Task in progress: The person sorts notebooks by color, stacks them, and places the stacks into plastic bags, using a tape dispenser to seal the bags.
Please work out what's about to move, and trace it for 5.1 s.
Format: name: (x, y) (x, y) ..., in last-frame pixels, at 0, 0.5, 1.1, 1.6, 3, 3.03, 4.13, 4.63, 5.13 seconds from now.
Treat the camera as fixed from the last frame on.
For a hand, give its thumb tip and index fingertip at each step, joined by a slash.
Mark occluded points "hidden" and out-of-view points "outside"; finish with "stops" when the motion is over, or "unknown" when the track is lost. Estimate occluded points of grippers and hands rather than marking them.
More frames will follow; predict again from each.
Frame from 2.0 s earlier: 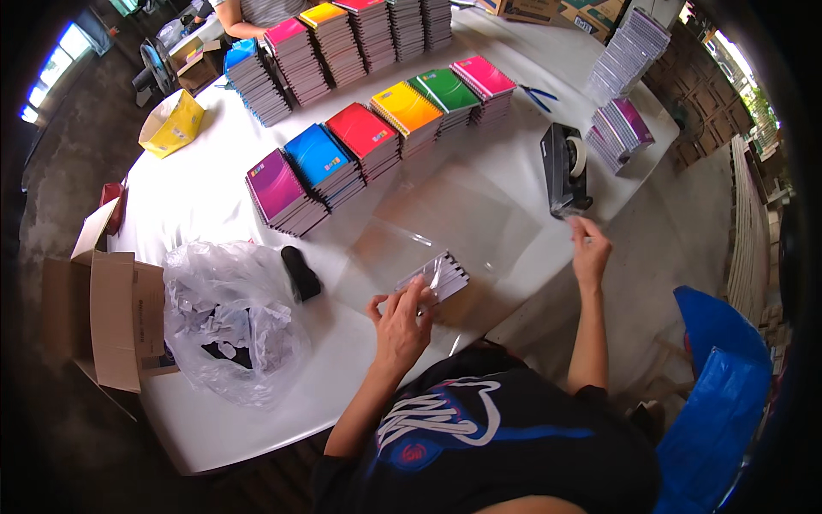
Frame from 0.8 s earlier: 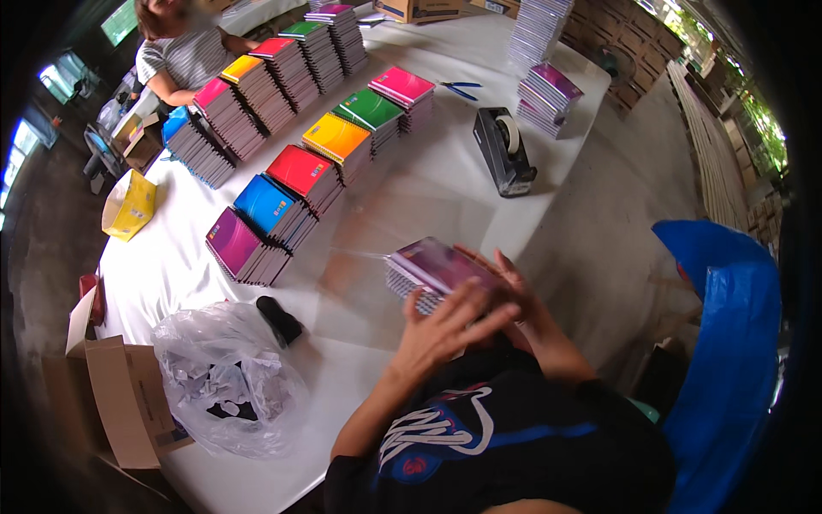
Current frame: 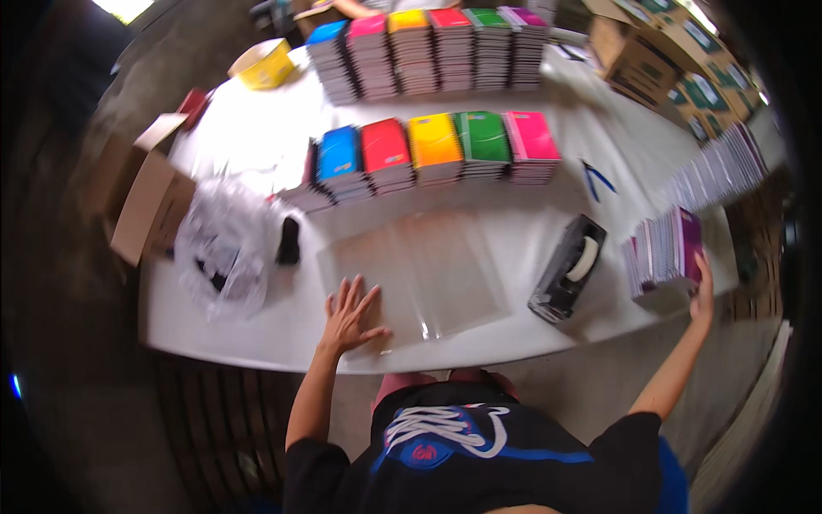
black tape dispenser: (568, 269) (565, 268) (525, 290) (516, 291) stops
stack of assorted color spiral notebooks: hidden hidden hidden hidden (303, 205) (304, 210) (358, 227) (367, 225) (366, 214)
clear plastic wrapping sheet: (414, 280) (400, 281) (356, 272) stops
left hand: (387, 334)/(373, 290) (430, 314)/(423, 273) (440, 316)/(441, 277) (297, 177)/(286, 194) (288, 210)/(310, 196) (293, 217)/(312, 202) (350, 239)/(374, 225) (359, 234)/(383, 224) (340, 211)/(381, 206)
right hand: (699, 254)/(697, 244) (559, 312)/(582, 298) (509, 328)/(533, 319) (405, 207)/(400, 177) (344, 244)/(314, 192) (352, 233)/(323, 178) (400, 230)/(373, 185) (458, 150)/(440, 132) (395, 147)/(381, 130)

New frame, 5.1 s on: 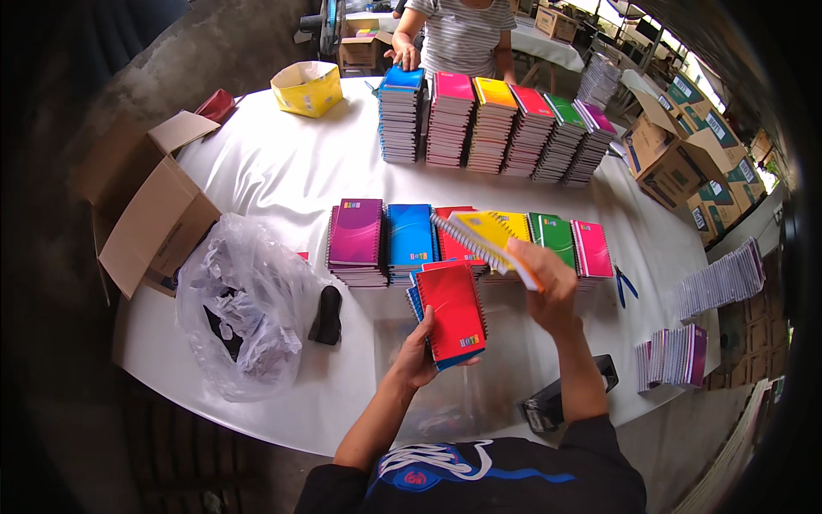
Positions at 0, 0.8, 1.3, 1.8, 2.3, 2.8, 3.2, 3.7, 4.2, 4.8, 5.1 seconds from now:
stack of assorted color spiral notebooks: (450, 312) (480, 382) (458, 362) (458, 357) (466, 378) (409, 374) (360, 363) (356, 347) (381, 351) (415, 407) (439, 426)
left hand: (427, 307)/(461, 304) (444, 397)/(479, 379) (427, 383)/(461, 361) (427, 373)/(458, 357) (430, 361)/(462, 353) (372, 384)/(408, 365) (331, 374)/(361, 355) (342, 364)/(372, 339) (370, 372)/(392, 347) (383, 402)/(424, 379) (407, 406)/(444, 402)
right hand: (523, 265)/(517, 246) (529, 323)/(505, 288) (564, 277)/(557, 238) (610, 263)/(605, 239) (521, 356)/(512, 369) (396, 282)/(357, 240) (365, 251)/(358, 234) (377, 359)/(356, 344) (391, 399)/(367, 368) (463, 395)/(417, 408) (448, 451)/(431, 455)

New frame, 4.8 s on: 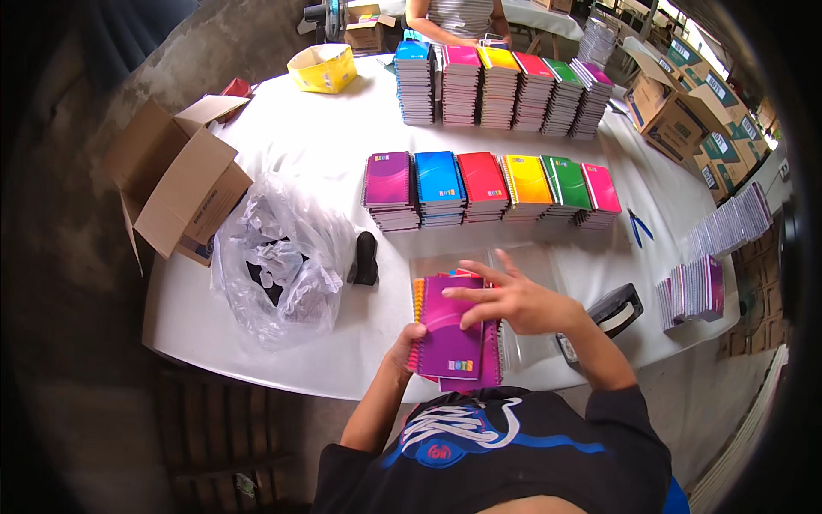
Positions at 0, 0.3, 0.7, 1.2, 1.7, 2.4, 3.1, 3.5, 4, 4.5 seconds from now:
stack of assorted color spiral notebooks: (453, 329) (478, 349) (500, 328) (519, 304) (504, 312) (502, 313) (498, 311) (502, 305) (496, 301) (491, 301)
left hand: (422, 326)/(459, 308) (445, 332)/(479, 331) (503, 359)/(472, 300) (529, 322)/(492, 277) (521, 343)/(473, 286) (514, 335)/(476, 293) (508, 333)/(476, 298) (509, 327)/(462, 282) (454, 328)/(425, 312) (444, 323)/(425, 299)
right hand: (498, 311)/(457, 323) (488, 373)/(474, 372) (499, 350)/(517, 290) (514, 328)/(525, 277) (498, 348)/(520, 271) (511, 351)/(519, 279) (510, 346)/(520, 275) (510, 313)/(502, 286) (508, 299)/(498, 295) (505, 300)/(493, 295)

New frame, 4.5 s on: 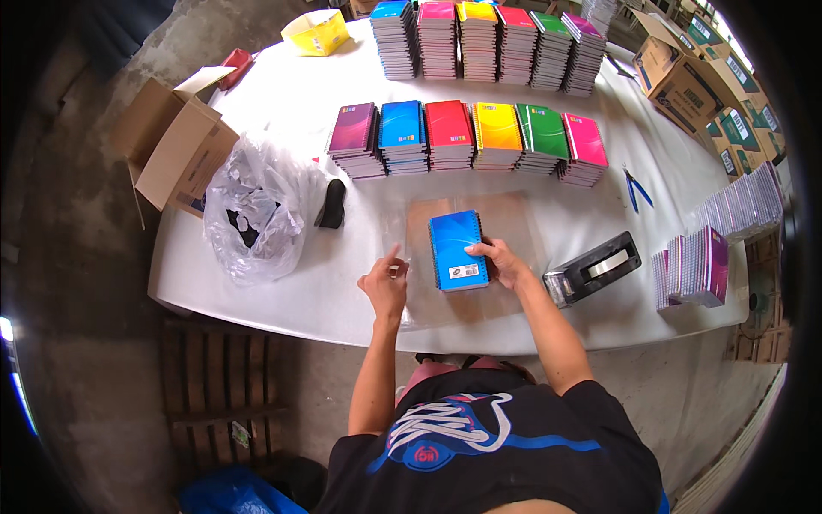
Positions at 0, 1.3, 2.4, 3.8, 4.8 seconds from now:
clear plastic wrapping sheet: (456, 263) (457, 261) (449, 260) (475, 263) (450, 269)
left hand: (411, 270)/(393, 243) (423, 287)/(401, 229) (426, 200)/(419, 182) unknown
right hand: (471, 250)/(464, 245) (462, 247)/(455, 244) (447, 260)/(473, 222) (530, 265)/(535, 256) (460, 267)/(460, 251)

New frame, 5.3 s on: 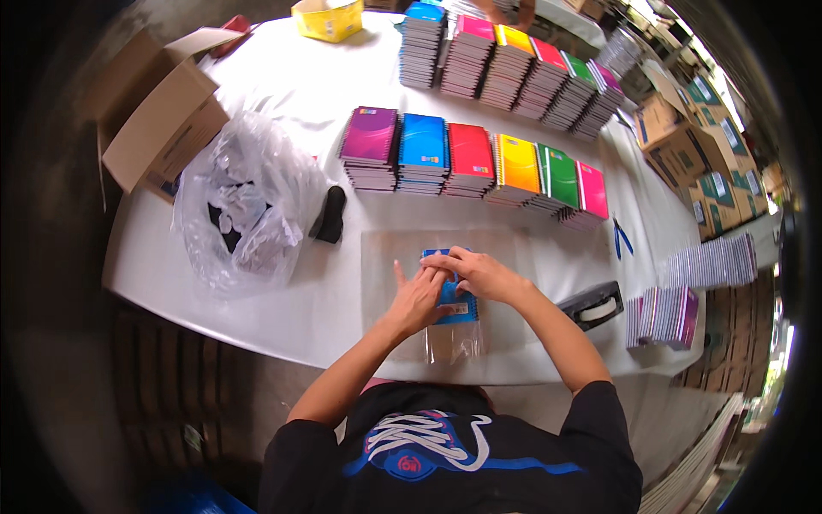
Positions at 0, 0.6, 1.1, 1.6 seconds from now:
left hand: (448, 313)/(450, 272) (465, 314)/(449, 261) (449, 293)/(442, 269) (447, 314)/(446, 266)
right hand: (462, 288)/(428, 261) (458, 289)/(453, 281) (456, 287)/(419, 251) (572, 333)/(578, 337)

